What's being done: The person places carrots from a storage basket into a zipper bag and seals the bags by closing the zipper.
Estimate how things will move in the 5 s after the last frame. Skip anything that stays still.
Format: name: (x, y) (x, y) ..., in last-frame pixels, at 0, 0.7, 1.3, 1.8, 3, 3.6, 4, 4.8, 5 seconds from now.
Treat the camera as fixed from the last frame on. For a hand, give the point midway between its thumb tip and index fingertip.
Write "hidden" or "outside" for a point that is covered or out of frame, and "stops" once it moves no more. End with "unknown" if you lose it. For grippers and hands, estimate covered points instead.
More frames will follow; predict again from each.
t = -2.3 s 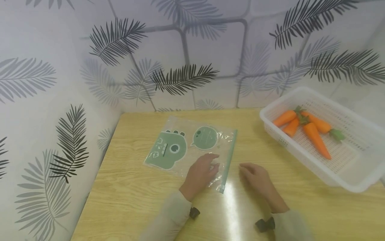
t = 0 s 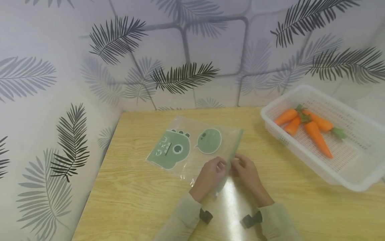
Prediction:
left hand: (224, 163) (220, 156) (214, 150) (209, 148) (213, 157) (219, 173) (209, 166) (196, 157) (196, 154)
right hand: (229, 155) (231, 156) (235, 156) (238, 155) (236, 154) (237, 153) (238, 153) (236, 154) (235, 154)

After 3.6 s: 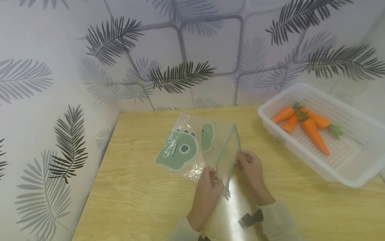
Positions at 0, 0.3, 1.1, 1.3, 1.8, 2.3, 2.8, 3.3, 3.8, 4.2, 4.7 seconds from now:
clear zipper bag with green dinosaur print: (199, 150) (200, 148) (195, 149) (195, 148) (189, 152) (188, 158) (192, 154) (189, 151) stops
left hand: (217, 172) (207, 165) (194, 156) (194, 153) (199, 152) (197, 151) (194, 151) stops
right hand: (235, 152) (236, 152) (233, 152) (233, 153) (231, 152) (230, 151) (236, 149) (256, 141) (286, 125) (312, 108) (318, 103)

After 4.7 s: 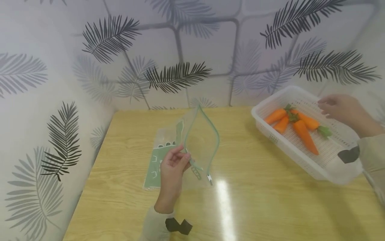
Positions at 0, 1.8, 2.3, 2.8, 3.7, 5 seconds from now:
orange carrot with green leaves: (304, 135) (304, 135) (303, 135) (302, 135) (308, 107) (249, 112)

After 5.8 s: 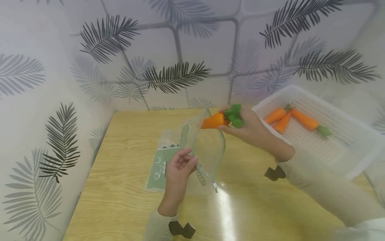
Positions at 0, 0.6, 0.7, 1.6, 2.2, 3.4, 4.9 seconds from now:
orange carrot with green leaves: (216, 120) (209, 120) (208, 121) (205, 123) hidden (190, 175) (190, 175)
right hand: (219, 121) (211, 119) (210, 120) (208, 123) (209, 122) (261, 107) (269, 128)

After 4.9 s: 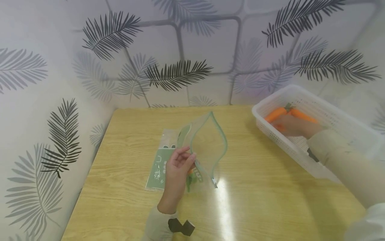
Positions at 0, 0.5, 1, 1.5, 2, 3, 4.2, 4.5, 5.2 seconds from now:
orange carrot with green leaves: (281, 127) (283, 131) (285, 131) (284, 131) (285, 126) (289, 114) (280, 97) (269, 101) (250, 119)
right hand: (270, 127) (278, 133) (282, 133) (276, 132) (275, 125) (284, 113) (282, 99) (272, 102) (252, 117)

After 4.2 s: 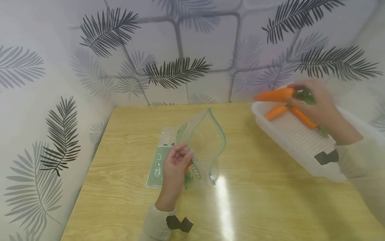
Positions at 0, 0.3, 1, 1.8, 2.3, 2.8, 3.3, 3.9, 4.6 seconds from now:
orange carrot with green leaves: (279, 95) (265, 99) (243, 116) (226, 119) (217, 121) (210, 123) (208, 124) (206, 125) (204, 151)
right hand: (281, 96) (272, 100) (251, 115) (234, 118) (224, 121) (216, 122) (214, 124) (214, 127) (219, 123)

